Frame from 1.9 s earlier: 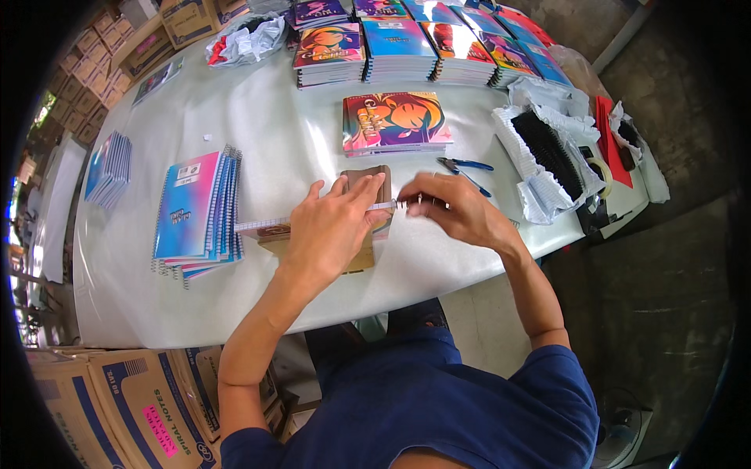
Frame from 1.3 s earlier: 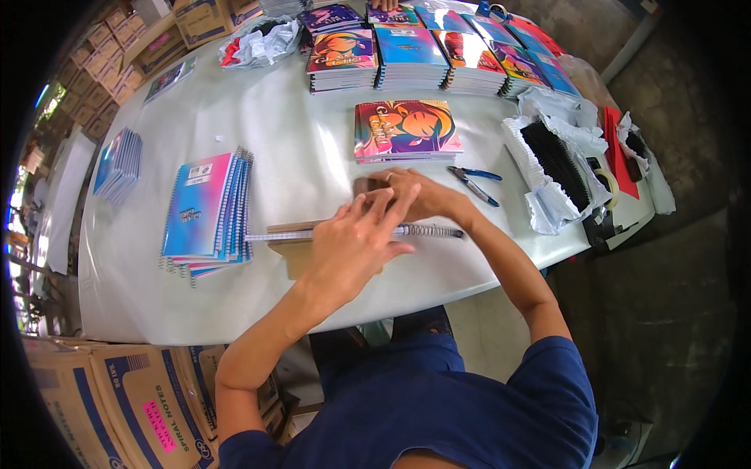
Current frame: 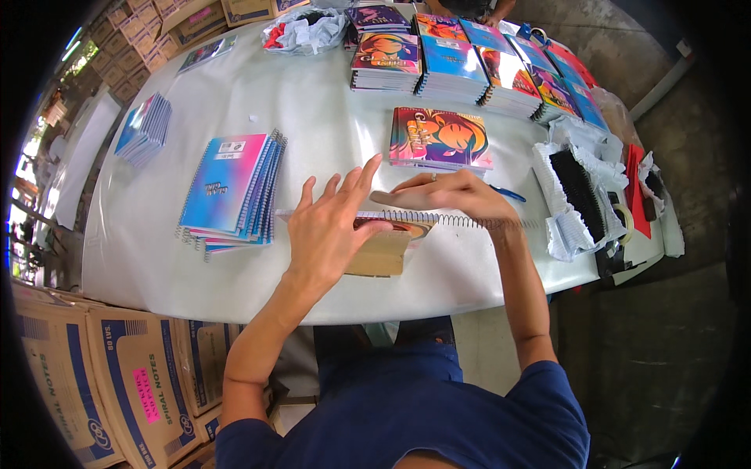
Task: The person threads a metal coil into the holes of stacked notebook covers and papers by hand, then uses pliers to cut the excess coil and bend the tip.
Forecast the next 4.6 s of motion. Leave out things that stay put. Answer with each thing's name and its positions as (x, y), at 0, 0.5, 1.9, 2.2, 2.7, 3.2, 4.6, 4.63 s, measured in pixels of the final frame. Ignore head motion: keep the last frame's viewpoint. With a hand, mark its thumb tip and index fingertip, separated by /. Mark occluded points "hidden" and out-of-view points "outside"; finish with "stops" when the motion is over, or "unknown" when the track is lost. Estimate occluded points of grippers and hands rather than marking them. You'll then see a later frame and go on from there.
Glam Girl notebook: (356, 223) (354, 223) (357, 220) (358, 219) (351, 210) (352, 201) (218, 185) (218, 186)
black metal coil: (452, 220) (420, 215) (366, 209) (363, 209) (355, 196) (393, 214) (250, 181) (249, 182)
brown leather pad: (405, 198) (400, 185) (345, 180) (328, 193) (391, 182) (414, 192) stops
left hand: (385, 230)/(377, 155) (365, 225)/(349, 151) (319, 215)/(260, 165) (312, 213)/(256, 167) (297, 181)/(318, 163) (378, 248)/(370, 199) (253, 230)/(244, 184) (254, 225)/(243, 179)
right hand: (433, 199)/(406, 198) (428, 185)/(397, 193) (385, 155)/(357, 177) (339, 187)/(330, 192) (393, 208)/(389, 180) (493, 202)/(500, 186) (477, 154)/(491, 160) (478, 152)/(491, 159)

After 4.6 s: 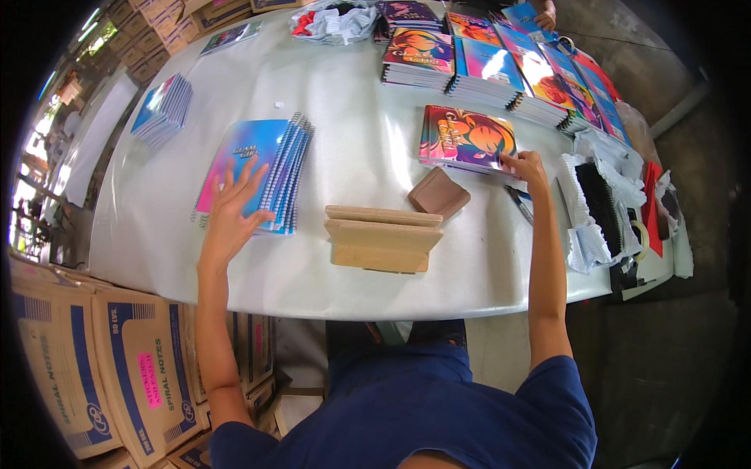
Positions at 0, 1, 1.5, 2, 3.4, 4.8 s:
Glam Girl notebook: (468, 138) (387, 220) (390, 218) (390, 218) (385, 226) (383, 219)
black metal coil: hidden hidden hidden (603, 199) (501, 236) (491, 234)
left hand: (277, 216)/(269, 168) (341, 227)/(318, 178) (295, 216)/(268, 176) (293, 207)/(259, 166) (466, 247)/(478, 201) (428, 232)/(425, 157)
right hand: (503, 158)/(515, 166) (443, 249)/(441, 220) (573, 185)/(578, 184) (591, 180)/(591, 170) (465, 202)/(460, 196) (495, 207)/(458, 202)

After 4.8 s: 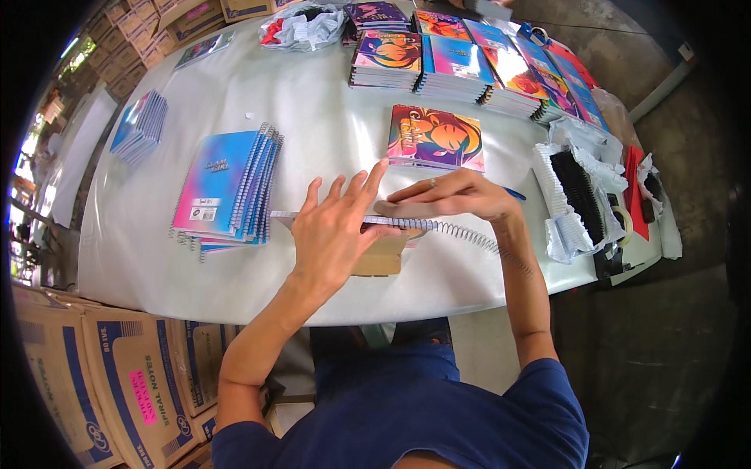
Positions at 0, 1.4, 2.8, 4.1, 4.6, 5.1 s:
Glam Girl notebook: (350, 224) (351, 225) (303, 186) (342, 205) (232, 119) (192, 173)
black metal coil: (458, 231) (381, 217) (296, 154) (389, 212) (210, 82) (241, 179)
brown leather pad: (405, 208) (341, 199) hidden (391, 196) stops
blue-handled pliers: (512, 196) (512, 196) (512, 196) (410, 273) (489, 194) (489, 194)
left hand: (394, 234)/(383, 159) (329, 222)/(285, 152) (215, 159)/(240, 130) (354, 239)/(372, 201) (153, 163)/(171, 102) (166, 150)/(174, 137)
right hand: (459, 203)/(421, 201) (371, 198)/(350, 200) (436, 209)/(432, 180) (415, 277)/(407, 266) (412, 182)/(428, 126) (248, 189)/(219, 173)

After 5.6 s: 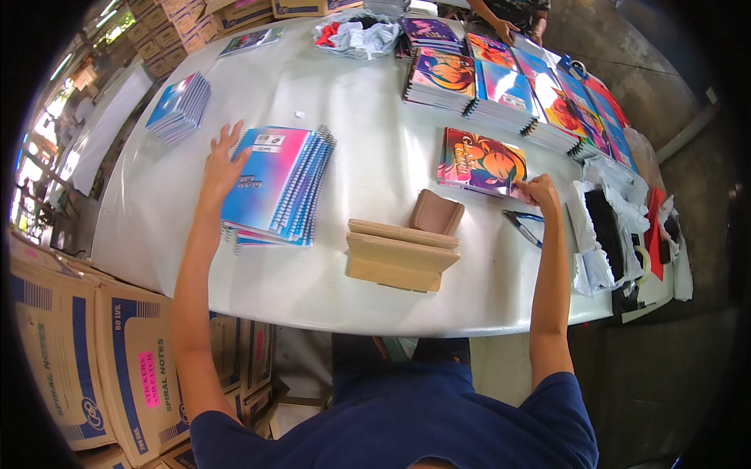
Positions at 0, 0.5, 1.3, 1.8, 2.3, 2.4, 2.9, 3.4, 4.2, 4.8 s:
Glam Girl notebook: (482, 161) (472, 170) (404, 234) (402, 235) (402, 235) (402, 235) (402, 235) (393, 233) (394, 245) (395, 237)
black metal coil: hidden hidden hidden hidden hidden hidden (614, 223) (501, 237) (503, 268) (505, 258)
brown leather pad: (435, 213) (435, 213) (435, 213) (435, 213) (435, 213) (435, 213) (435, 213) (435, 213) (435, 213) (476, 237)
left hand: (246, 154)/(239, 124) (400, 153)/(391, 129) (354, 235)/(337, 188) (313, 226)/(285, 189) (301, 234)/(270, 192) (300, 235)/(270, 193) (324, 223)/(296, 176) (463, 247)/(472, 214) (475, 269)/(491, 224) (463, 256)/(470, 181)
right hand: (515, 179)/(526, 192) (516, 203)/(527, 209) (461, 273)/(454, 251) (578, 212)/(584, 208) (580, 214)/(581, 208) (589, 210)/(589, 206) (603, 203)/(601, 194) (493, 243)/(495, 231) (489, 253)/(488, 250) (494, 238)/(472, 223)

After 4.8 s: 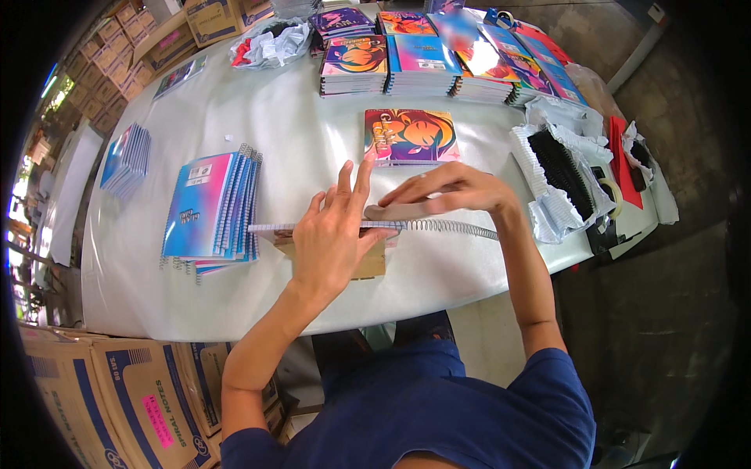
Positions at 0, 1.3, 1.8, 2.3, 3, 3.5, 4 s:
Glam Girl notebook: (326, 231) (329, 229) (331, 231) (336, 226) (340, 224) (320, 217) (322, 205)
black metal coil: (440, 225) (402, 214) (371, 215) (342, 216) (338, 214) (337, 218) (370, 206)
brown leather pad: (397, 211) (359, 199) (338, 191) (318, 191) (333, 182) (390, 199) (390, 199)
blue-handled pliers: (470, 184) (470, 184) (470, 184) (470, 184) (470, 184) (461, 180) (398, 263)
left hand: (394, 234)/(373, 157) (340, 232)/(314, 162) (318, 233)/(284, 167) (296, 231)/(233, 181) (277, 222)/(272, 189) (304, 272)/(285, 207) (359, 245)/(360, 203)
right hand: (421, 208)/(397, 198) (382, 192)/(363, 197) (357, 186)/(340, 197) (332, 172)/(322, 189) (339, 192)/(336, 181) (455, 189)/(456, 164) (390, 277)/(384, 247)

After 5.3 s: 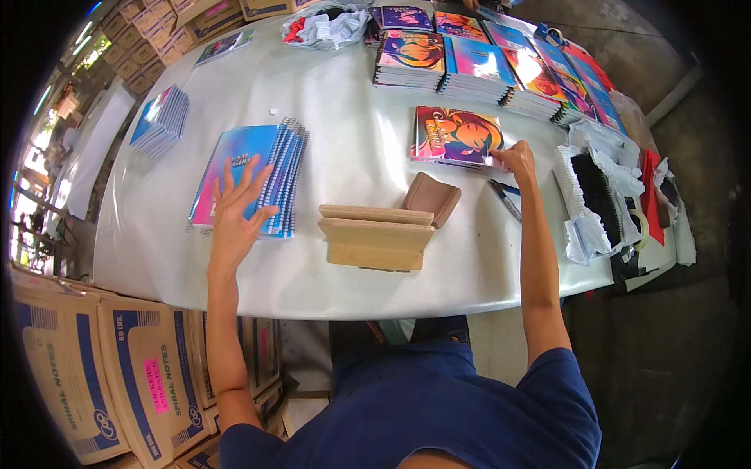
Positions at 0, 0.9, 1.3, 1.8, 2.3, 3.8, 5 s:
Glam Girl notebook: (458, 136) (404, 188) (380, 218) (379, 217) (379, 217) (371, 219) (378, 218)
black metal coil: hidden hidden hidden hidden (594, 182) (481, 227) (458, 215)
brown leather pad: (431, 199) (431, 199) (431, 199) (431, 199) (431, 199) (450, 204) (425, 185)
left hand: (283, 213)/(270, 166) (335, 193)/(349, 159) (336, 225)/(311, 177) (302, 225)/(272, 184) (324, 204)/(287, 161) (438, 233)/(437, 156) (398, 225)/(383, 148)
right hand: (491, 150)/(508, 156) (458, 217)/(465, 184) (441, 250)/(431, 219) (564, 177)/(570, 175) (578, 155)/(574, 149) (482, 210)/(453, 197) (432, 195)/(414, 190)

